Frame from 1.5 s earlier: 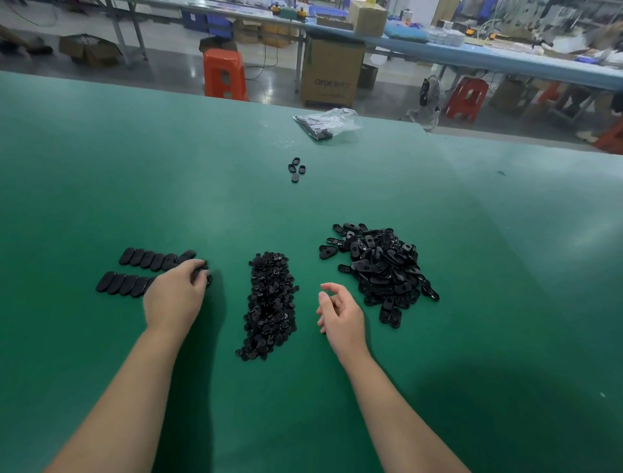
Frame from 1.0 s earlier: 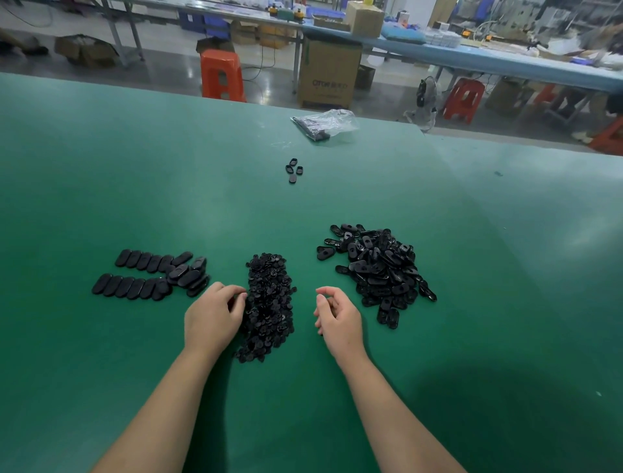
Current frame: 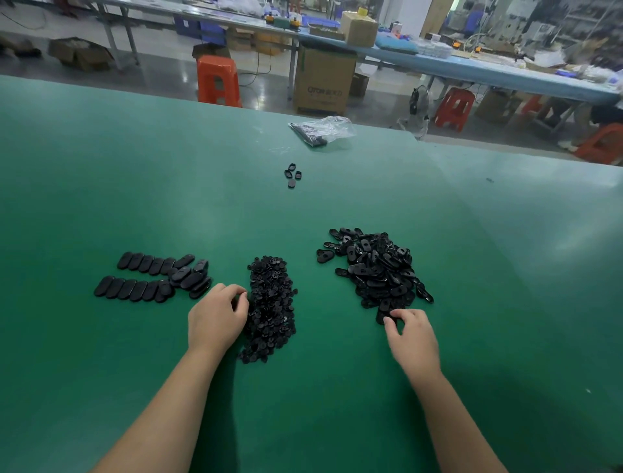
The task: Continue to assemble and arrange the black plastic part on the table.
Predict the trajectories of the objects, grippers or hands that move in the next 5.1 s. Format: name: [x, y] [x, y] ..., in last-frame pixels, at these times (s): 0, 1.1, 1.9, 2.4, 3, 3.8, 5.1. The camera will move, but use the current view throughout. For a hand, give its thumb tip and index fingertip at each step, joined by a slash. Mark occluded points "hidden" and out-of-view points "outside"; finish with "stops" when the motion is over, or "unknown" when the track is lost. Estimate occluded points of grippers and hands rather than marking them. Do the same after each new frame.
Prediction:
black oval plastic shell: [392, 318] [324, 312] [319, 306] [319, 306] stops
left hand: [242, 294]/[245, 296] [244, 295]/[247, 296] [241, 296]/[244, 294] [235, 297]/[237, 298] [237, 296]/[236, 294] [312, 303]/[314, 304] [320, 304]/[312, 305]
right hand: [388, 317]/[392, 313] [327, 308]/[326, 294] [329, 305]/[321, 299] [326, 307]/[321, 304] [326, 305]/[322, 302] [325, 305]/[319, 303] [320, 305]/[314, 295]

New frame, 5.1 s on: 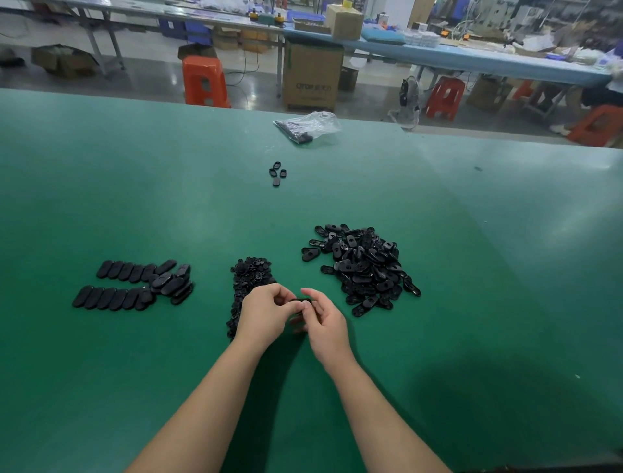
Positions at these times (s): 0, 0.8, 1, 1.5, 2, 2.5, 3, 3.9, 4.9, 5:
group of black oval covers: [139, 285] [139, 285] [139, 285] [139, 285] [139, 285] [139, 285] [130, 281] [108, 279] [109, 288] [109, 288]
black oval plastic shell: [303, 301] [303, 303] [304, 303] [305, 300] [304, 302] [168, 280] hidden hidden hidden hidden
left hand: [303, 304]/[295, 305] [298, 305]/[298, 308] [298, 305]/[298, 309] [299, 303]/[300, 306] [297, 303]/[301, 291] [161, 285]/[153, 279] [178, 284]/[168, 271] [143, 289]/[136, 281] [230, 279]/[235, 267] [229, 280]/[233, 268]

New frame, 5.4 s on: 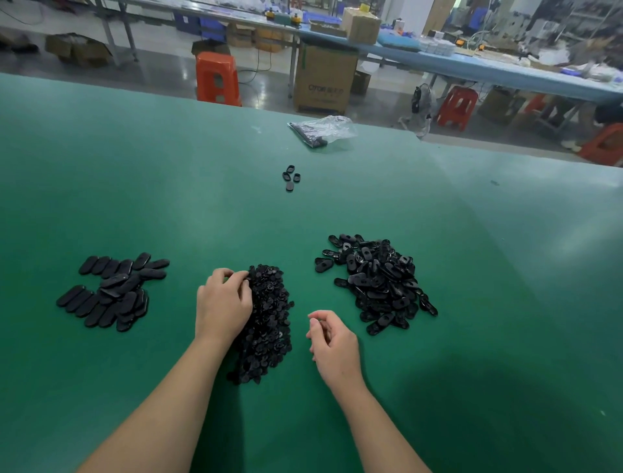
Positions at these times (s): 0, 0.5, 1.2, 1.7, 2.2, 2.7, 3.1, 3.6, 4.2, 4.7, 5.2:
black oval plastic shell: hidden hidden hidden [341, 297] [341, 297] [336, 294] [336, 294] [331, 283] [316, 314] stops
black oval plastic shell: [324, 265] [322, 265] [315, 315] [320, 320] [320, 320] [320, 320] [320, 320] [320, 320] hidden hidden hidden
left hand: [243, 282]/[243, 275] [245, 282]/[242, 276] [245, 282]/[241, 275] [245, 284]/[240, 276] [245, 283]/[240, 276] [245, 283]/[241, 277] [244, 282]/[241, 276] [243, 283]/[241, 277] [233, 284]/[237, 283] [232, 278]/[236, 286] [243, 294]/[250, 288]
right hand: [313, 321]/[306, 322] [319, 267]/[330, 246] [317, 323]/[319, 302] [326, 317]/[335, 299] [329, 315]/[332, 303] [334, 309]/[342, 290] [339, 300]/[345, 290] [334, 283]/[333, 284] [316, 321]/[309, 309] [314, 321]/[313, 300] [314, 322]/[312, 309]

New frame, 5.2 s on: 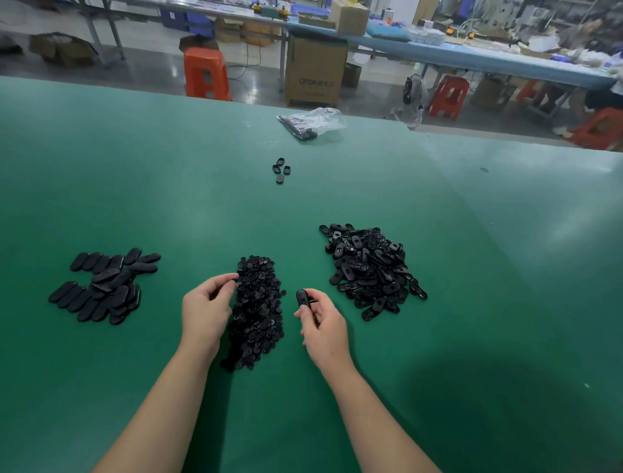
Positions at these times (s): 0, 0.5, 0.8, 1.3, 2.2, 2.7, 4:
left hand: [233, 284]/[239, 277] [265, 285]/[268, 274] [271, 287]/[274, 282] [293, 300]/[293, 299] [300, 300]/[300, 301] [301, 297]/[296, 286] [295, 299]/[290, 301]

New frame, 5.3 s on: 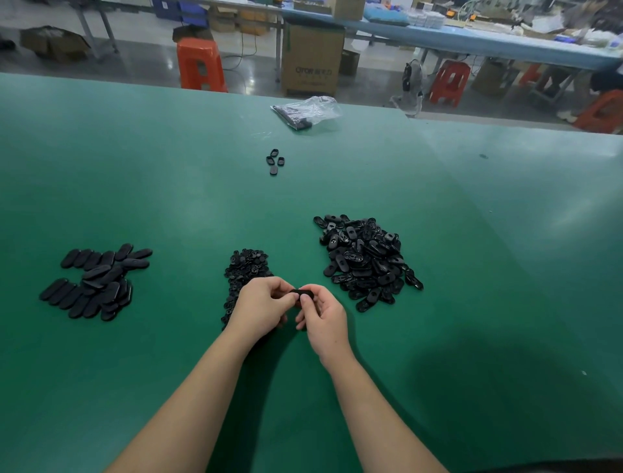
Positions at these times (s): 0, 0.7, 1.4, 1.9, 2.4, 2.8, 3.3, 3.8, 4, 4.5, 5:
black oval plastic shell: [303, 294] [304, 294] [260, 275] [171, 279] stops
black oval plastic shell: hidden hidden [298, 293] [298, 293] [299, 296] [302, 298] [314, 290] [313, 289] [313, 292] [312, 295] [299, 300]
left hand: [293, 296]/[294, 300] [296, 296]/[295, 300] [249, 279]/[246, 273] [173, 280]/[158, 284] [220, 279]/[226, 275] [221, 281]/[220, 286] [222, 280]/[215, 291] [218, 280]/[209, 284] [216, 281]/[211, 289] [214, 278]/[211, 286] [213, 281]/[212, 281]
right hand: [304, 298]/[298, 294] [304, 297]/[298, 292] [306, 293]/[299, 291] [300, 296]/[292, 300] [303, 301]/[303, 286] [302, 300]/[299, 290] [316, 295]/[314, 290] [312, 297]/[315, 279] [312, 295]/[317, 292] [311, 295]/[309, 295] [305, 296]/[304, 293]

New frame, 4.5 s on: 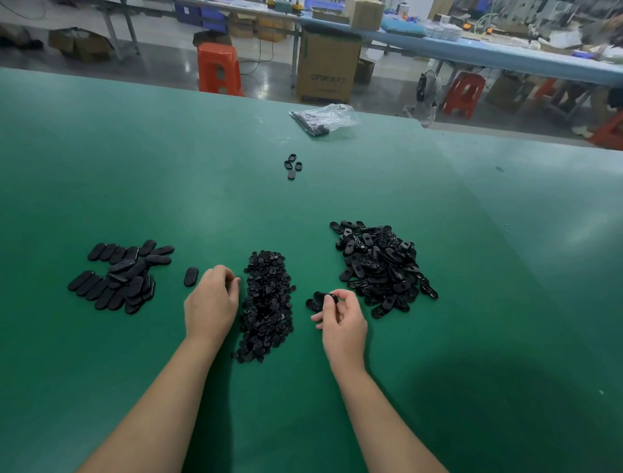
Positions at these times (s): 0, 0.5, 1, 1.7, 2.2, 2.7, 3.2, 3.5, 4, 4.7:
black oval plastic shell: [329, 298] [317, 303] [306, 299] [310, 299] [313, 299] [310, 295] [314, 296] [315, 296] stops
left hand: [234, 278]/[230, 284] [233, 280]/[231, 280] [227, 276]/[234, 270] [298, 292]/[304, 292] [302, 299]/[305, 298] [307, 298]/[300, 288] [308, 293]/[303, 294] [313, 302]/[309, 299] stops
right hand: [328, 298]/[326, 298] [322, 299]/[322, 297] [312, 305]/[311, 300] [314, 305]/[310, 299] [317, 306]/[313, 302] [316, 306]/[314, 301] [319, 306]/[315, 302] stops

